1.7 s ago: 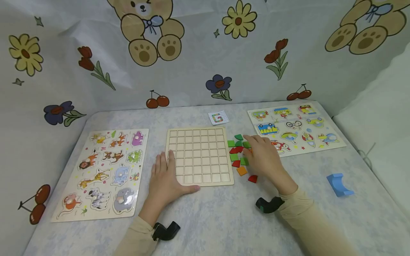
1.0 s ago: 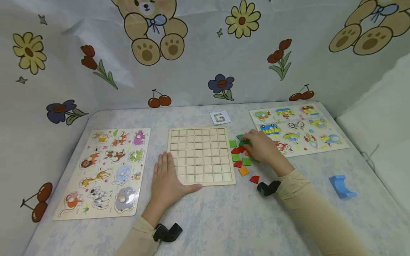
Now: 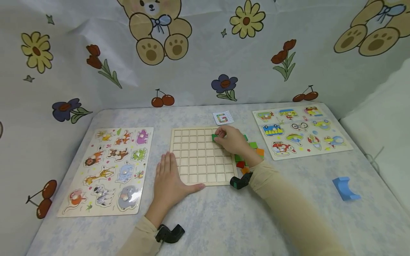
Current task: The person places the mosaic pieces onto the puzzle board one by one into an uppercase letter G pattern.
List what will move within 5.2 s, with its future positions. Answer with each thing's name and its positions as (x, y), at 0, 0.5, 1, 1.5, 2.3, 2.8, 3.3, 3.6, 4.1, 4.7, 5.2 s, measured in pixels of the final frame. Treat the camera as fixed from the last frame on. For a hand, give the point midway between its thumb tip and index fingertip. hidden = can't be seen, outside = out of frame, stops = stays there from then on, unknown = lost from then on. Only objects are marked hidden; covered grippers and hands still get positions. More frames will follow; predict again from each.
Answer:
orange square tile: (260, 152) (260, 152) (260, 152) (260, 152) (259, 152) (224, 143) (202, 136) stops
right hand: (218, 137) (211, 137) (215, 143) (252, 148) (260, 153) (225, 142) (203, 136) (201, 137) (203, 141) (242, 143) (256, 148)

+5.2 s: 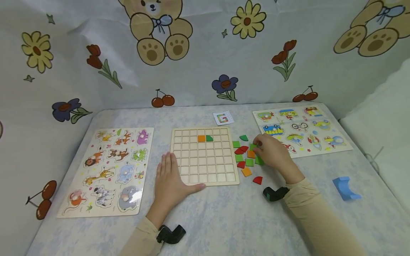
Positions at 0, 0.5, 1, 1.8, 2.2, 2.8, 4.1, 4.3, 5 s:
light green square tile: (253, 146) (239, 140) (201, 139) (193, 138) stops
dark green quarter-circle tile: (243, 138) (243, 138) (243, 138) (243, 138) (245, 138) (247, 138) (207, 133) (197, 136) (186, 139)
right hand: (256, 149) (242, 140) (204, 139) (201, 140) (235, 137) (247, 141) (209, 133) (199, 135) (187, 139)

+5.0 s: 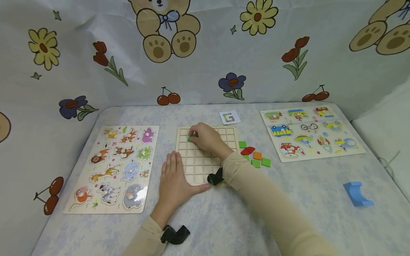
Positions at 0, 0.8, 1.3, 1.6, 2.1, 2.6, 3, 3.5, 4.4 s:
light green square tile: (243, 144) (243, 145) (243, 145) (243, 145) (235, 139) (197, 141) (191, 143) stops
right hand: (192, 139) (222, 141) (242, 146) (245, 147) (236, 139) (200, 143) (193, 144) stops

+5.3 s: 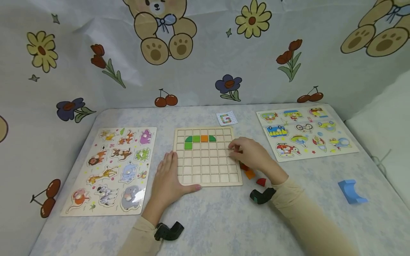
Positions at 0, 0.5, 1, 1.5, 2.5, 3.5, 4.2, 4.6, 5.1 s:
orange square tile: (255, 156) (255, 155) (249, 149) (210, 149) (187, 153) stops
light green square tile: (263, 162) (263, 162) (263, 162) (263, 162) (263, 162) (264, 160) (262, 159) (241, 152) (201, 157)
right hand: (232, 153) (257, 158) (250, 149) (212, 149) (190, 157) (261, 162) (262, 162) (242, 154) (202, 158)

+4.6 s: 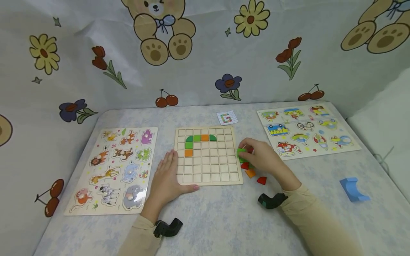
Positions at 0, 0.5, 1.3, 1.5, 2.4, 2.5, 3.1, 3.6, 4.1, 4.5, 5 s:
light green square tile: (242, 151) (201, 156) (187, 160) stops
red quarter-circle tile: (242, 152) (242, 152) (242, 152) (242, 152) (242, 152) (242, 152) (247, 151) (227, 150) (193, 163) (187, 166) (187, 168)
right hand: (242, 153) (202, 157) (188, 162) (189, 164) (242, 152) (243, 153) (248, 154) (228, 152) (194, 167) (189, 169) (189, 171)

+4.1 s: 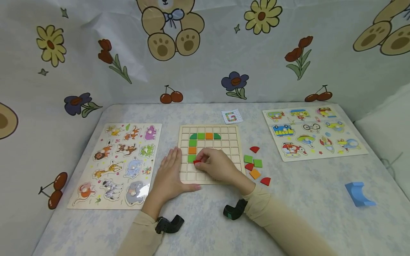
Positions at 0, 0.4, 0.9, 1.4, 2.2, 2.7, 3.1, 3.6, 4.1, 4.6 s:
light green square tile: (249, 159) (249, 159) (249, 159) (249, 159) (249, 159) (228, 157) (205, 164) (200, 167) stops
right hand: (198, 165) (193, 167) (193, 169) (208, 168) (250, 161) (230, 158) (206, 167) (201, 169) (207, 173) (244, 167)

